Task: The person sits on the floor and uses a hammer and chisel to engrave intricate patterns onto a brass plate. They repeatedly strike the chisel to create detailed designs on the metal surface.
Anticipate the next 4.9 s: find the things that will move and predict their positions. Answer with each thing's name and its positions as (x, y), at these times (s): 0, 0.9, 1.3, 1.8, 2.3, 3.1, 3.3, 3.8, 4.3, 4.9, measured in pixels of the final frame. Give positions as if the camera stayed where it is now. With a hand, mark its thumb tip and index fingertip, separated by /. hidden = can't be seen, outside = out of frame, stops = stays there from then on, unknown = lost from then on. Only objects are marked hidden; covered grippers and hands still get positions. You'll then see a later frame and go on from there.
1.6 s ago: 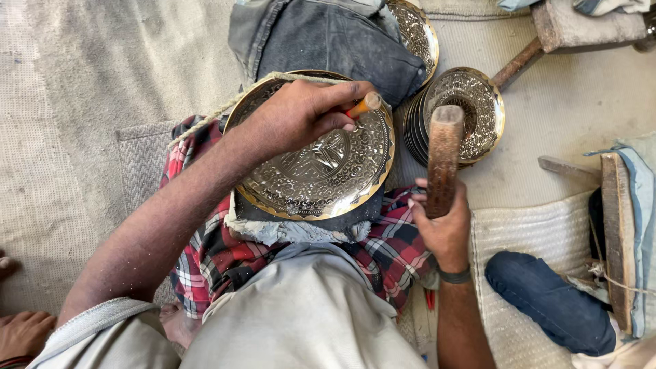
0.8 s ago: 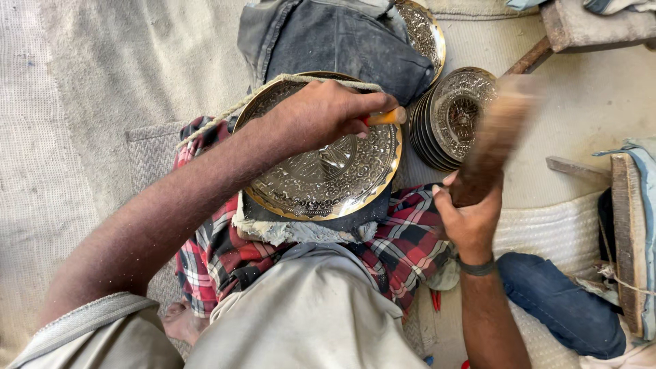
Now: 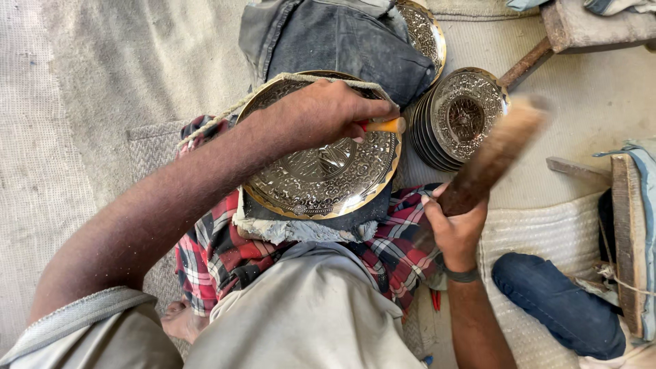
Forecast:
orange-handled chisel: (377, 126) (373, 130) (368, 131) (365, 127) (359, 131) (184, 84) (207, 65) (277, 122) (304, 81) (307, 74)
wooden mallet stick: (485, 167) (451, 174) (422, 170) (460, 173) (414, 168) (372, 268) (372, 268) (370, 269) (435, 208) (418, 56)
large engraved brass plate: (319, 146) (319, 146) (319, 146) (319, 146) (319, 146) (317, 135) (323, 137) (328, 119) stops
left hand: (364, 140)/(397, 108) (361, 143)/(394, 119) (354, 144)/(385, 120) (354, 142)/(383, 116) (351, 140)/(376, 116) (202, 101)/(191, 78) (218, 76)/(207, 48) (287, 134)/(277, 121) (326, 93)/(292, 62) (327, 88)/(292, 57)
right hand: (429, 195)/(455, 172) (420, 201)/(445, 179) (417, 203)/(440, 181) (415, 198)/(438, 178) (410, 204)/(435, 177) (407, 135)/(407, 130) (401, 139)/(402, 140) (378, 220)/(381, 202) (417, 214)/(426, 187) (506, 83)/(481, 23)

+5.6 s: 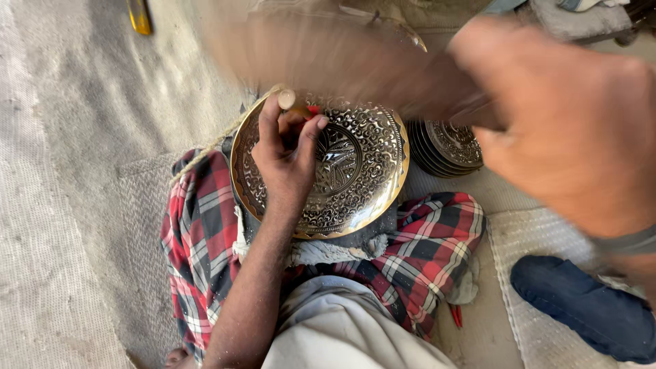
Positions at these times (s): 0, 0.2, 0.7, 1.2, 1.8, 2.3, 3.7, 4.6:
orange-handled chisel: (299, 107) (300, 104) (301, 104) (302, 108) (303, 113) (312, 122) (332, 98) (334, 107)
wooden mallet stick: (374, 72) (444, 49) (395, 54) (390, 98) (391, 86) (398, 101) (559, 52) (444, 97)
left hand: (314, 120)/(284, 98) (315, 121)/(281, 97) (316, 119)/(287, 98) (319, 120)/(290, 101) (319, 127)/(284, 98) (320, 126)/(287, 100) (340, 116)/(319, 77) (340, 119)/(328, 77)
right hand: (476, 118)/(463, 38) (470, 114)/(469, 23) (473, 127)/(485, 35) (483, 122)/(456, 71) (475, 127)/(453, 61) (485, 139)/(468, 60) (484, 126)/(508, 77) (484, 152)/(486, 82)

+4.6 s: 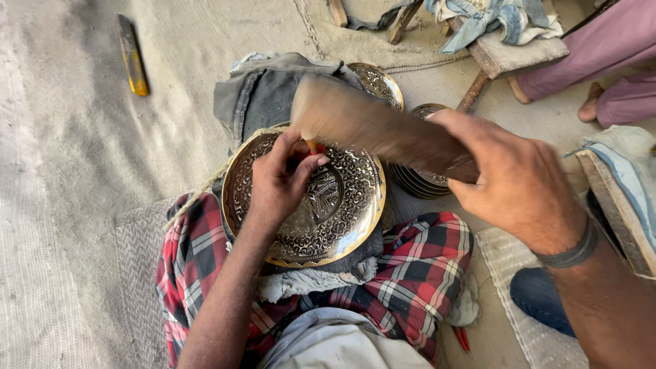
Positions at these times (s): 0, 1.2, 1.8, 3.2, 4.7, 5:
orange-handled chisel: (314, 148) (337, 148) (334, 148) (348, 157) (300, 136) (299, 142)
wooden mallet stick: (395, 133) (470, 135) (468, 129) (418, 179) (427, 186) (424, 127)
left hand: (321, 157)/(306, 123) (340, 166)/(344, 126) (336, 167)/(344, 126) (342, 172)/(366, 140) (312, 155)/(295, 121) (306, 154)/(289, 120)
right hand: (447, 175)/(435, 117) (446, 179)/(465, 148) (443, 184)/(464, 154) (425, 219)/(437, 188) (403, 230)/(421, 189) (429, 163)/(444, 124)

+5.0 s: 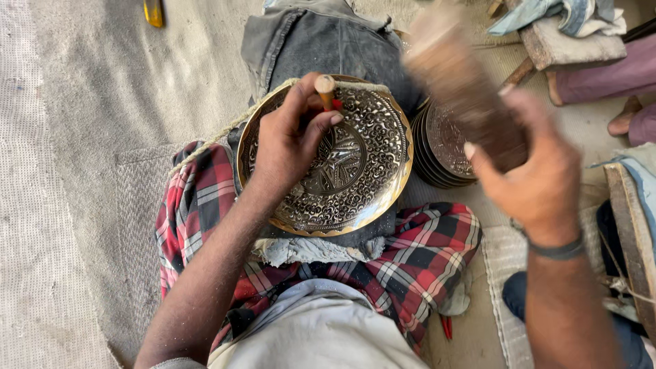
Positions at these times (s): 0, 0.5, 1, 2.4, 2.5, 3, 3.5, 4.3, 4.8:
orange-handled chisel: (328, 99) (322, 92) (327, 101) (337, 110) (342, 109) (355, 105) (404, 143) (401, 148) (397, 146)
wooden mallet stick: (475, 100) (459, 58) (429, 94) (453, 92) (437, 108) (482, 159) (485, 219) (458, 193) (495, 202)
left hand: (332, 115)/(321, 72) (332, 112)/(318, 71) (336, 117)/(324, 73) (345, 131)/(340, 89) (343, 130)/(341, 86) (364, 131)/(367, 87) (390, 155)/(426, 131) (386, 162)/(428, 139) (381, 160)/(424, 138)
right hand: (471, 143)/(501, 100) (495, 136)/(498, 56) (489, 144)/(497, 72) (471, 148)/(494, 87) (483, 152)/(497, 89) (448, 198)/(473, 177) (427, 233)/(462, 215) (426, 226)/(453, 206) (431, 223)/(456, 209)

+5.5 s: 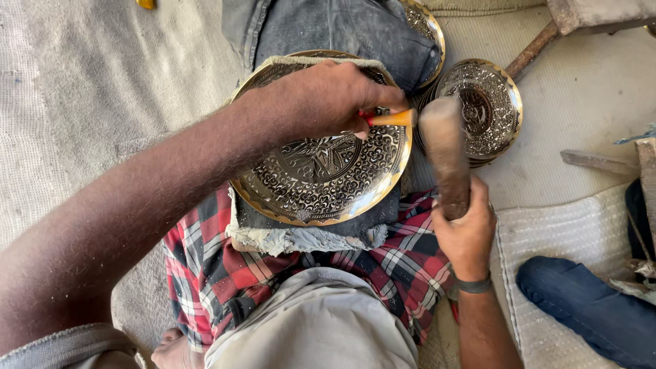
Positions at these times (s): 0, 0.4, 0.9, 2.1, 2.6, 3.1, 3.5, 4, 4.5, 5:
orange-handled chisel: (385, 119) (380, 118) (361, 97) (338, 94) (336, 93) (336, 94) (336, 94) (339, 91) (338, 93) (334, 96)
wooden mallet stick: (448, 162) (444, 157) (451, 185) (451, 84) (442, 87) (521, 64) (472, 70) (535, 56) (432, 89) (463, 80)
left hand: (369, 139)/(406, 104) (366, 139)/(402, 100) (355, 118)/(379, 76) (339, 121)/(337, 69) (339, 118)/(339, 68) (339, 118)/(341, 65) (341, 118)/(344, 67) (340, 118)/(344, 71) stops
right hand: (434, 202)/(460, 183) (437, 196)/(463, 174) (417, 217)/(437, 196) (485, 135)/(498, 87) (485, 130)/(502, 76) (474, 129)/(506, 72) (475, 120)/(496, 74) (479, 125)/(502, 77) (468, 137)/(490, 84) (460, 131)/(484, 88)

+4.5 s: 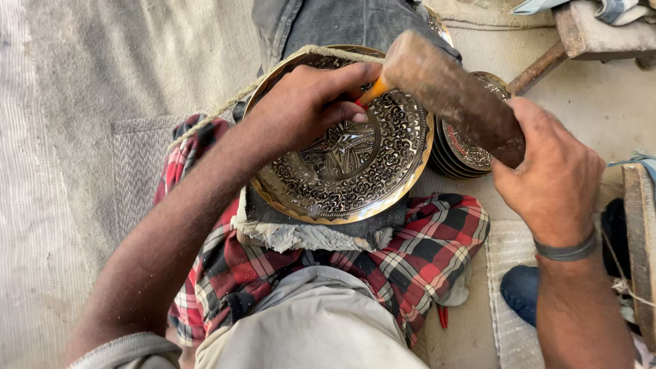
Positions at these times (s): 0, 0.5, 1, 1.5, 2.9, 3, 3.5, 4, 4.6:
wooden mallet stick: (458, 100) (491, 96) (545, 106) (475, 114) (558, 100) (450, 109) (475, 107) (459, 113) (462, 150)
right hand: (486, 151)/(517, 104) (480, 145)/(511, 107) (476, 148)/(512, 111) (482, 159)/(511, 124) (481, 148)/(518, 109) (476, 160)/(502, 117) (477, 158)/(505, 114) (483, 160)/(515, 114) (438, 197)/(475, 159)

